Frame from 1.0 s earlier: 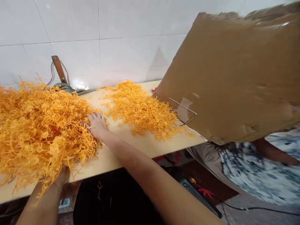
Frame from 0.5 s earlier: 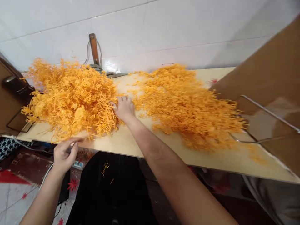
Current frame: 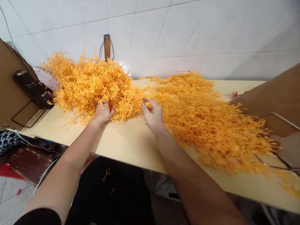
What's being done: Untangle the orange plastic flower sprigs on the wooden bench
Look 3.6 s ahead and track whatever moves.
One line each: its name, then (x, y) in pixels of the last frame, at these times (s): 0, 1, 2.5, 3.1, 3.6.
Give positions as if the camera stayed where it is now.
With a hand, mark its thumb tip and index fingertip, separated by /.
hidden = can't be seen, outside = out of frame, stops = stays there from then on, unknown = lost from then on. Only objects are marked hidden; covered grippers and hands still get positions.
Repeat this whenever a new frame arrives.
left hand: (113, 110)/(107, 101) (107, 183)/(114, 177) (132, 110)/(133, 111) (134, 109)/(135, 110) (140, 101)/(143, 109)
right hand: (142, 105)/(140, 100) (145, 107)/(159, 98) (158, 92)/(157, 93) (155, 86)/(160, 92) (151, 95)/(152, 95)

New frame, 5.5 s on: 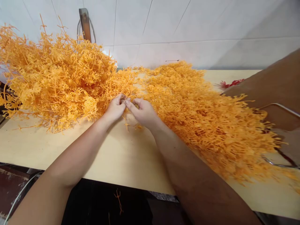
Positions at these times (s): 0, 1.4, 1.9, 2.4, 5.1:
orange plastic flower sprig: hidden hidden hidden (139, 94) (129, 95)
left hand: (129, 99)/(126, 102) (131, 106)/(128, 106) unknown
right hand: (124, 100)/(132, 109) (186, 88)/(194, 91) (83, 111)/(94, 109) (133, 85)/(138, 94) (124, 94)/(127, 95)

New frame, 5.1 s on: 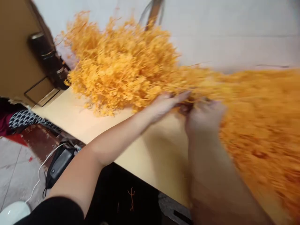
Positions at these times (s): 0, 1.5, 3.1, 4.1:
orange plastic flower sprig: hidden (171, 96) (179, 90) (164, 105)
left hand: (190, 93)/(195, 93) (168, 87)/(172, 87) (175, 91)/(186, 84) (189, 95)/(190, 98)
right hand: (193, 90)/(194, 93) (263, 57)/(251, 60) (192, 94)/(191, 102) (194, 97)/(197, 108)

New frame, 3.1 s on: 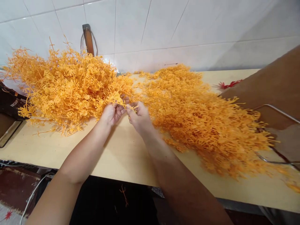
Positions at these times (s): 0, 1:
orange plastic flower sprig: (120, 101) (115, 115)
left hand: (120, 101)/(124, 96) (128, 103)/(128, 106)

